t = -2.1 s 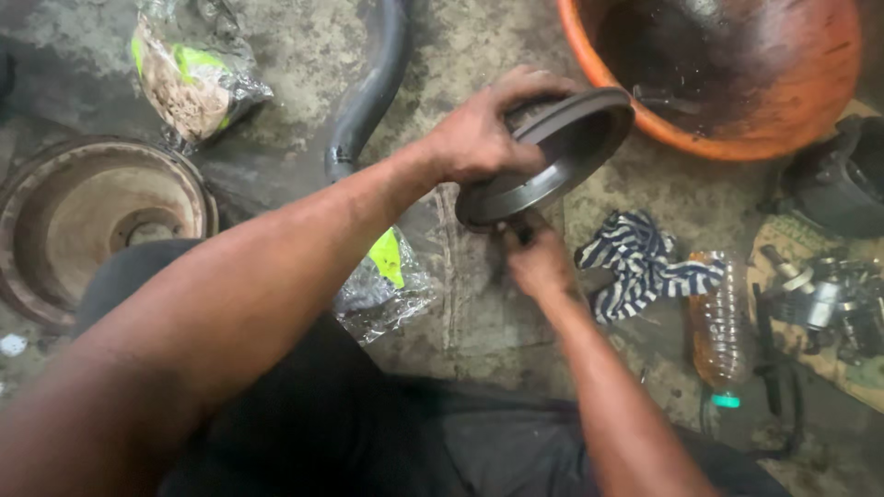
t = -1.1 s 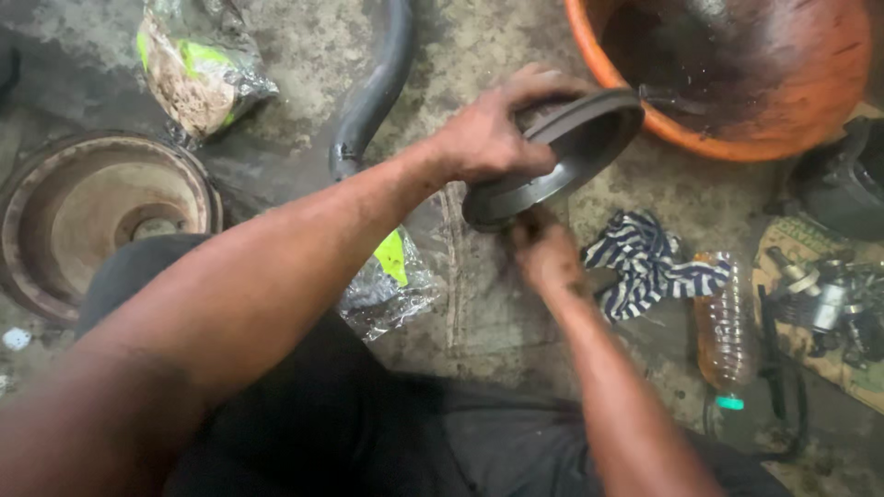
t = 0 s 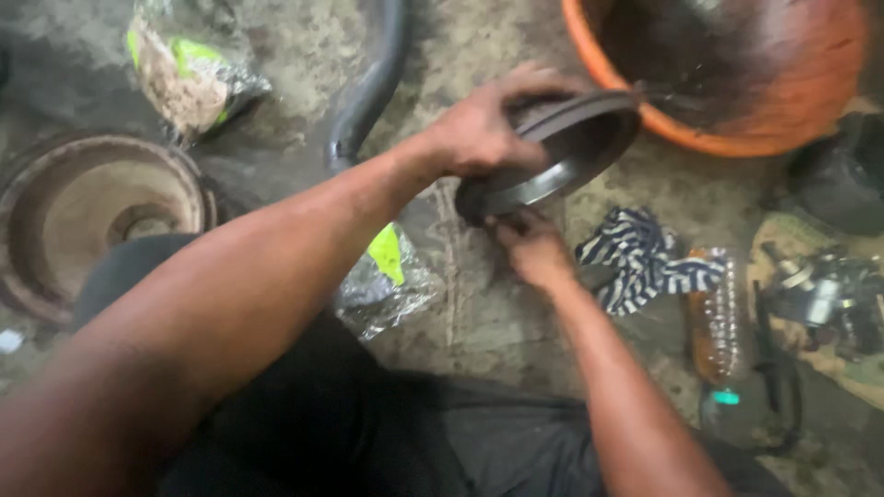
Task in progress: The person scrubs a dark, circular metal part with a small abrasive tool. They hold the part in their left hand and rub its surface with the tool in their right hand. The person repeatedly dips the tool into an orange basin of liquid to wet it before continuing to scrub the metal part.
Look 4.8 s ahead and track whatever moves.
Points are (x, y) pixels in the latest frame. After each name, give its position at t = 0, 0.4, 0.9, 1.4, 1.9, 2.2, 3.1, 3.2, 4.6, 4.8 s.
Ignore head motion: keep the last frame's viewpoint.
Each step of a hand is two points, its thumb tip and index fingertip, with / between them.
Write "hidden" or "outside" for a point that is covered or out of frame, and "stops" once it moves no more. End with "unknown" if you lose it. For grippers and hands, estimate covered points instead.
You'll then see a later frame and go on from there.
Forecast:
dark round metal brake drum: (550, 156) (555, 154) (555, 163) (542, 99) (542, 168) (532, 188) (528, 190) (536, 190) (535, 181) (534, 194)
small dark abrasive piece: (508, 222) (545, 210) (680, 201) (668, 208) (625, 186) (623, 172) (560, 236) (615, 183) (583, 204) (540, 245)
left hand: (541, 165)/(585, 95) (539, 166)/(589, 92) (571, 259)/(623, 235) (530, 111)/(585, 18) (543, 133)/(567, 83) (542, 155)/(562, 119) (545, 161)/(564, 122) (547, 165)/(567, 126) (558, 155)/(569, 114) (562, 177)/(583, 123)
right hand: (506, 225)/(514, 218) (518, 214)/(530, 207) (648, 207)/(670, 203) (648, 216)/(668, 203) (629, 190)/(644, 174) (628, 175)/(631, 174) (563, 242)/(575, 233) (613, 190)/(609, 190) (568, 214)/(574, 222) (542, 231)/(548, 241)

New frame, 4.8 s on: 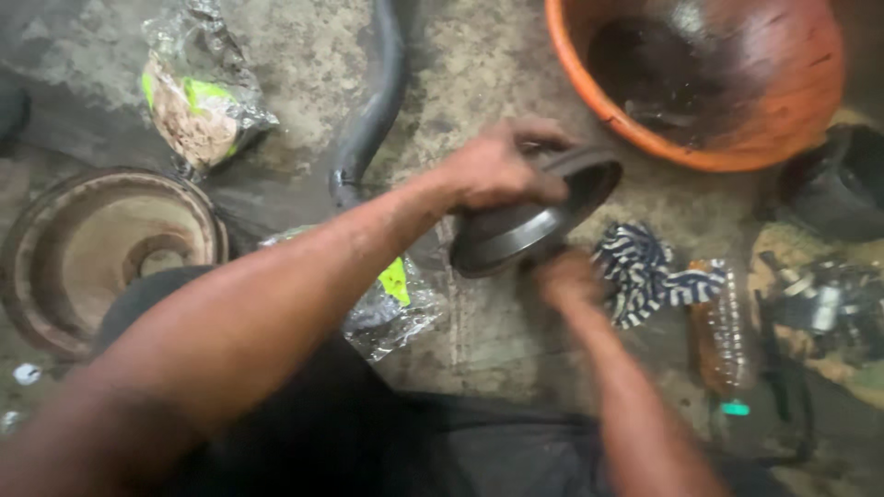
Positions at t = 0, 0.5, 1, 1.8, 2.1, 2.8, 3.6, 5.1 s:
small dark abrasive piece: (546, 257) (567, 241) (554, 247) (587, 219) (544, 256) (615, 201) hidden (566, 199)
left hand: (561, 194)/(580, 140) (567, 191)/(578, 138) (565, 185)/(581, 134) (564, 185)/(574, 132) (562, 174)/(569, 126) (561, 186)/(577, 140) (584, 142)/(589, 150) (592, 131)/(592, 138)
right hand: (547, 243)/(554, 253) (558, 244)/(570, 237) (536, 259)/(541, 261) (571, 227)/(576, 240) (531, 259)/(559, 262) (612, 196)/(617, 214) (583, 189)/(601, 158) (553, 179)/(550, 183)

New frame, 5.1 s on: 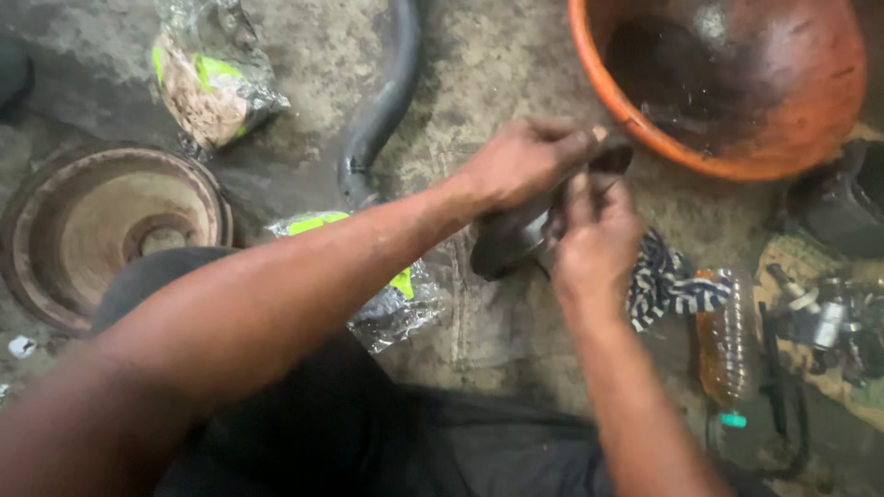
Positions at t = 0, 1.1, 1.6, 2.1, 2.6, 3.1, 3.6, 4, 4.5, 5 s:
small dark abrasive piece: (566, 202) (519, 289) (539, 274) (510, 284) (546, 259) (518, 286) (556, 259) (573, 246) (636, 174) (614, 176)
left hand: (593, 136)/(593, 143) (552, 107)/(557, 132) (552, 107)/(559, 131) (570, 120)/(575, 136) (569, 118)/(573, 137) (569, 116)/(570, 138) (567, 119)/(572, 137) (574, 137)/(581, 139) (580, 147)/(581, 146) (593, 164)/(603, 155)
right hand: (554, 181)/(551, 186) (513, 290)/(517, 282) (531, 267)/(541, 255) (511, 281)/(512, 270) (535, 276)/(540, 261) (514, 281)/(520, 265) (547, 262)/(566, 259) (586, 233)/(589, 238) (634, 192)/(640, 187) (630, 193)/(636, 186)

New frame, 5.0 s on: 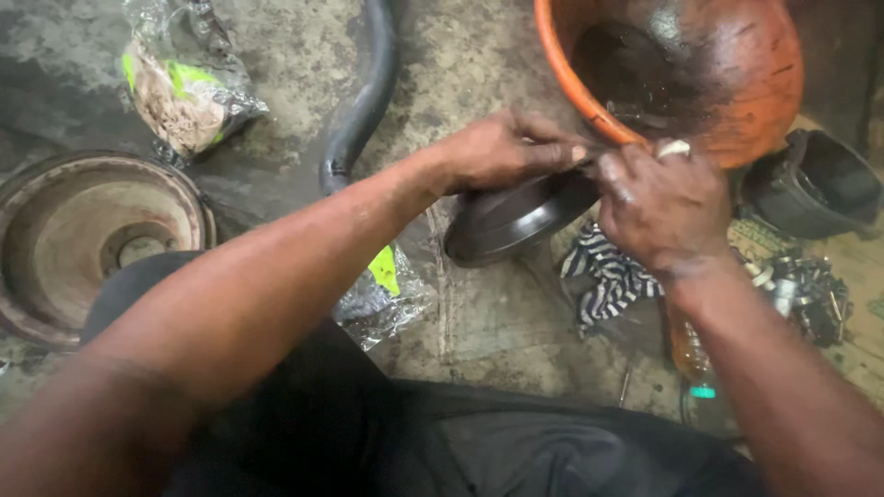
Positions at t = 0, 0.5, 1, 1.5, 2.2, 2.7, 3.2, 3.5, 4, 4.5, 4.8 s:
dark round metal brake drum: (525, 210) (523, 214) (535, 208) (529, 204) (522, 205) (527, 201) (538, 204) (556, 183) (547, 186) (540, 154) (534, 205)
small dark abrasive piece: (597, 168) (564, 237) (564, 244) (517, 271) (558, 186) (645, 243) (645, 152) (662, 144) (671, 161) (700, 159) (661, 155)
left hand: (578, 158)/(586, 148) (576, 173)/(585, 155) (570, 147)/(582, 137) (562, 142)/(566, 144) (561, 155)/(573, 147) (551, 124)/(542, 158) (572, 153)/(570, 144) (599, 149)/(613, 112) (587, 126)/(603, 93) (506, 8)/(542, 57) (537, 108)/(555, 118)
right hand: (612, 185)/(618, 178) (577, 238)/(589, 239) (582, 223)/(606, 236) (518, 247)/(510, 264) (596, 172)/(605, 183) (664, 211)/(645, 227) (641, 159)/(646, 145) (665, 155)/(648, 156) (674, 164)/(666, 182) (705, 166)/(707, 162) (663, 167)/(671, 146)

